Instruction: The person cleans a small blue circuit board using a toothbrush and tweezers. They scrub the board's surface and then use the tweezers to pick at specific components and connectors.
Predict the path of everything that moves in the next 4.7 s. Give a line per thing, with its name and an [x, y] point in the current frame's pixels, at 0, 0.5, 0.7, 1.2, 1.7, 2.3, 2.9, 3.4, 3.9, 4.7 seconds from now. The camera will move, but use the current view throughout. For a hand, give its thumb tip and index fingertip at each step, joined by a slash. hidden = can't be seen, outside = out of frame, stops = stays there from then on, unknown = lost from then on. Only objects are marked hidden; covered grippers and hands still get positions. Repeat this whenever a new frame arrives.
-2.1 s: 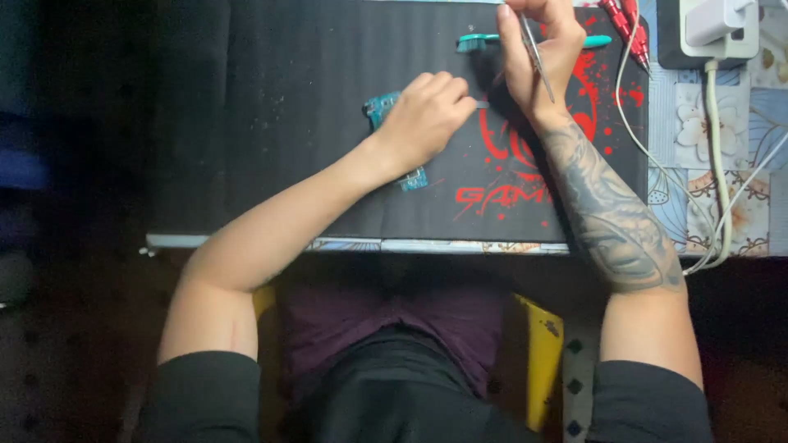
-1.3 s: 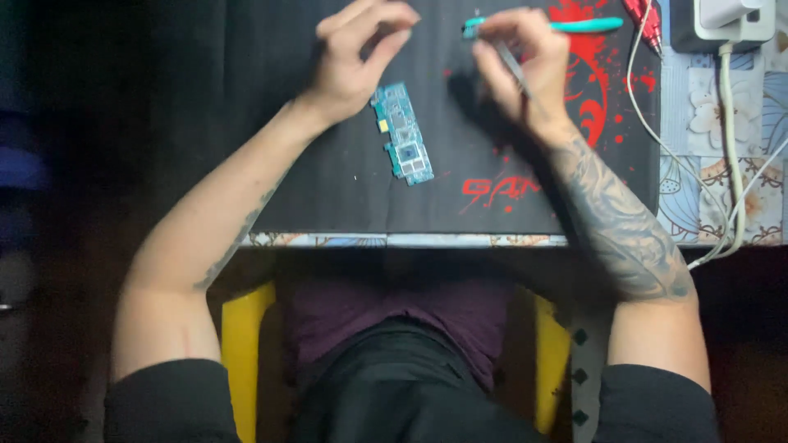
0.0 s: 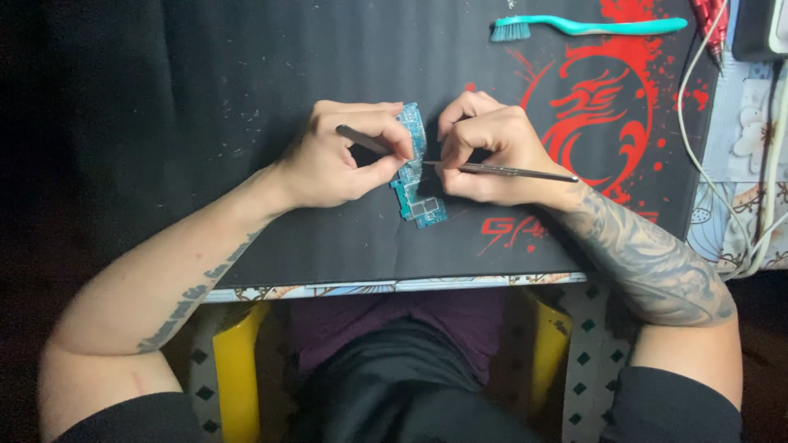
small blue circuit board: [414, 166] [424, 157] [415, 155] [422, 153] [422, 151] [426, 154] [421, 168] [438, 161] [427, 156] [418, 156]
silver tweezers: [502, 171] [499, 178] [500, 168] [498, 166] [499, 165] [505, 159] [466, 193] [533, 144] [516, 175] [505, 176]
black tweezers: [371, 143] [368, 148] [357, 139] [368, 145] [368, 143] [368, 141] [351, 120] [360, 138] [369, 146] [370, 144]
left hand: [404, 155]/[409, 161] [403, 155]/[407, 161] [398, 145]/[398, 152] [404, 152]/[402, 159] [406, 152]/[403, 155] [404, 152]/[404, 155] [398, 128]/[395, 121] [403, 143]/[401, 143] [410, 155]/[406, 153] [408, 156]/[405, 153]
right hand: [429, 174]/[450, 181] [433, 174]/[452, 185] [435, 173]/[452, 178] [437, 175]/[454, 177] [437, 175]/[453, 174] [444, 166]/[461, 171] [421, 215]/[427, 158] [493, 131]/[459, 111] [464, 173]/[483, 176] [458, 174]/[474, 180]

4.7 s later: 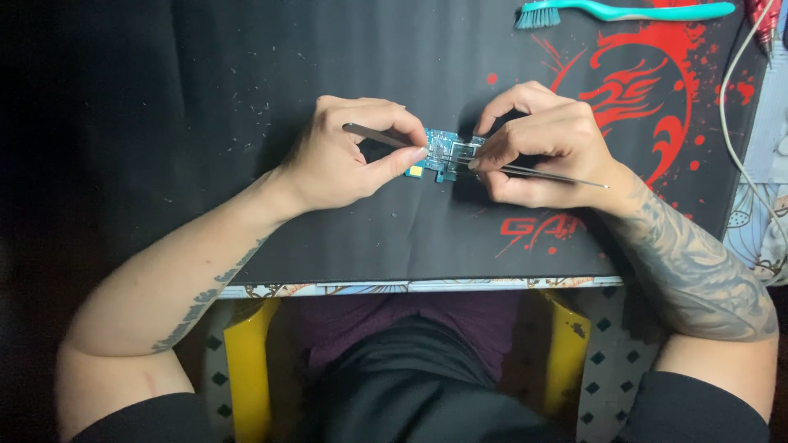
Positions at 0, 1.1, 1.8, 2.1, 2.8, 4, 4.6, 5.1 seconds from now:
silver tweezers: [527, 172] [525, 182] [548, 168] [526, 168] [568, 151] [552, 149] [565, 148] [623, 91]
black tweezers: [383, 138] [382, 137] [381, 137] [381, 137] [381, 137] [304, 12] [277, 97] [336, 61]
left hand: [423, 150]/[420, 148] [425, 149]/[420, 151] [425, 150]/[420, 151] [426, 149]/[418, 151] [426, 153]/[420, 154] outside [295, 97]/[310, 165] outside
right hand: [476, 170]/[493, 177] [483, 175]/[494, 181] [492, 155]/[510, 168] [480, 162]/[494, 172] [508, 138]/[516, 143] [495, 128]/[504, 129] [513, 118]/[516, 117] [582, 45]/[581, 48]

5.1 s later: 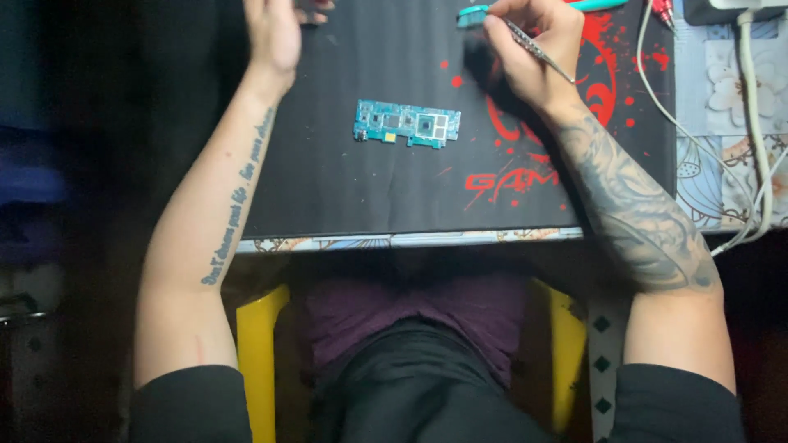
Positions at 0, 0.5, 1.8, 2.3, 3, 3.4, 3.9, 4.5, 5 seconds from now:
teal toothbrush: [542, 9] [542, 9] [509, 88] [510, 80] [506, 93] [498, 84] [507, 88] [522, 91] [510, 90]
silver tweezers: [532, 47] [535, 22] [506, 107] [513, 95] [489, 102] [486, 108] [481, 111] [491, 114] [503, 115]
black tweezers: [314, 38] [354, 10] [385, 76] [378, 73] [382, 78] [381, 78] [381, 78] [382, 79] [364, 68]
left hand: outside outside/[387, 10] [416, 95]/[413, 88] [415, 100]/[410, 94] [413, 106]/[410, 101] [412, 105]/[407, 101] [413, 106]/[408, 101] [412, 105]/[409, 100] [400, 101]/[396, 91]
right hand: [493, 18]/[491, 20] outside/[500, 2] [443, 104]/[471, 98] [446, 76]/[469, 80] [462, 81]/[469, 84] [454, 63]/[466, 75] [464, 75]/[481, 81] [474, 98]/[479, 97] [462, 79]/[478, 90]

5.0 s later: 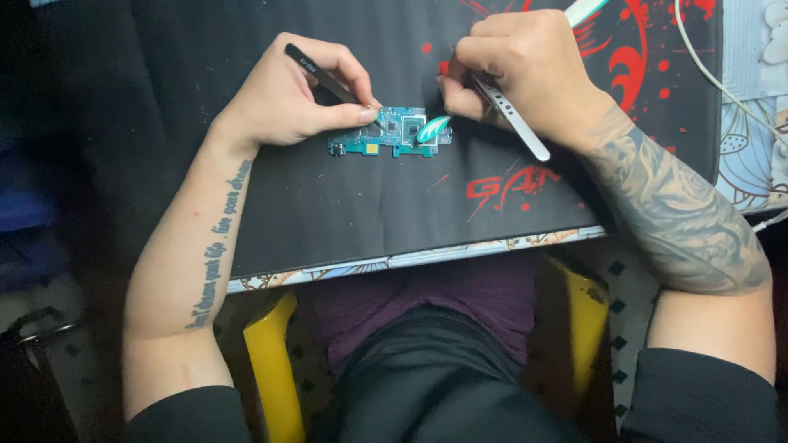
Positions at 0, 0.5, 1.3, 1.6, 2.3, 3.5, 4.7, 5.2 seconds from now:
teal toothbrush: [515, 66] [495, 77] [490, 50] [487, 55] [516, 66] [516, 39] [518, 48] [507, 69]
silver tweezers: [508, 112] [492, 118] [487, 104] [479, 104] [520, 85] [545, 72] [510, 86] [618, 35]
right hand: [454, 69]/[475, 83] [426, 83]/[450, 92] [435, 35]/[461, 50] [434, 45]/[453, 56] [494, 82]/[489, 76] [473, 24]/[503, 32] [440, 51]/[477, 44] outside

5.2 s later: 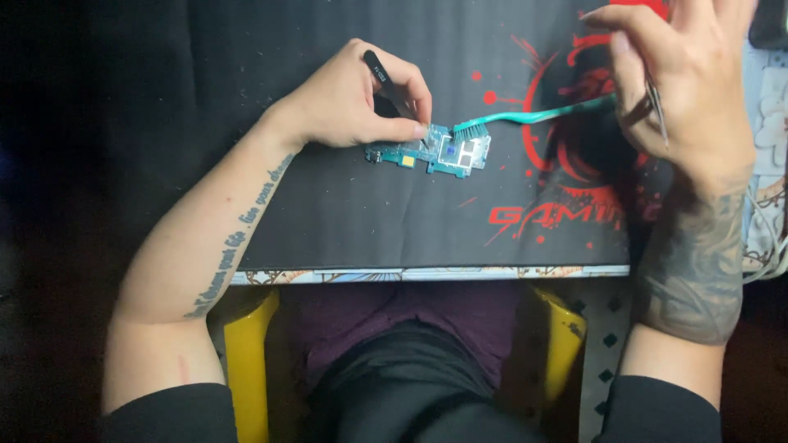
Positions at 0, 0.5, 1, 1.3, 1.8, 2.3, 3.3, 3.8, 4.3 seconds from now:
teal toothbrush: [548, 114] [544, 119] [539, 77] [546, 85] [540, 95] [542, 119] [529, 123] [542, 174] [526, 165]
silver tweezers: [655, 105] [554, 104] [556, 83] [561, 92] [547, 116] [538, 135] [557, 102] [540, 146] [526, 184]
black tweezers: [389, 89] [386, 50] [398, 39] [393, 32] [400, 50] [402, 59] [414, 106] stops
left hand: [427, 130]/[425, 127] [430, 83]/[431, 69] [418, 45]/[439, 29] [418, 34]/[429, 19] [426, 52]/[438, 44] [430, 61]/[440, 55] [436, 117]/[454, 92] [433, 132]/[456, 94] [435, 132]/[455, 96]
right hand: [620, 38]/[594, 20] [543, 131]/[576, 107] [550, 93]/[575, 76] [548, 102]/[582, 95] [523, 141]/[547, 92] [535, 86]/[572, 99] [490, 114]/[561, 98] [528, 176]/[559, 135] [502, 163]/[553, 131]

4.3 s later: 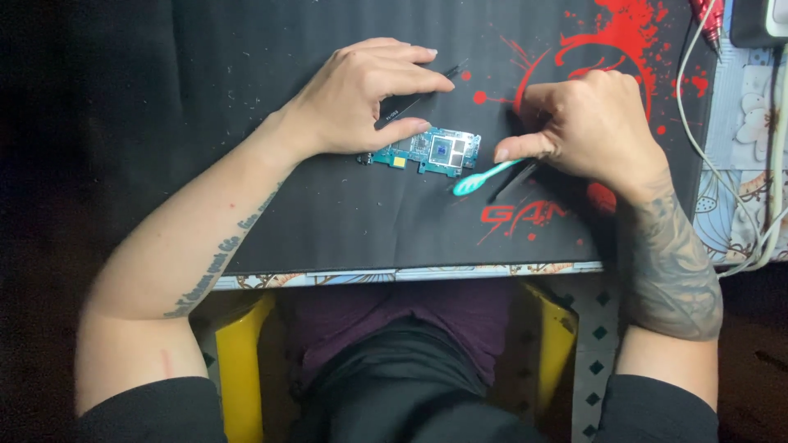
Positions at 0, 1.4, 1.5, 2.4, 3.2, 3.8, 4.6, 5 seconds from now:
teal toothbrush: [517, 159] [514, 131] [515, 135] [519, 139] [512, 160] [519, 141] [518, 147] [515, 166]
silver tweezers: [517, 178] [508, 171] [510, 179] [518, 185] [519, 204] [522, 185] [519, 191] [521, 208]
right hand: [494, 157]/[543, 125] [496, 137]/[550, 139] [498, 142]/[559, 147] [504, 148]/[545, 145] [500, 169]/[521, 162] [505, 154]/[534, 150] [500, 163]/[528, 154] [498, 183]/[519, 179]

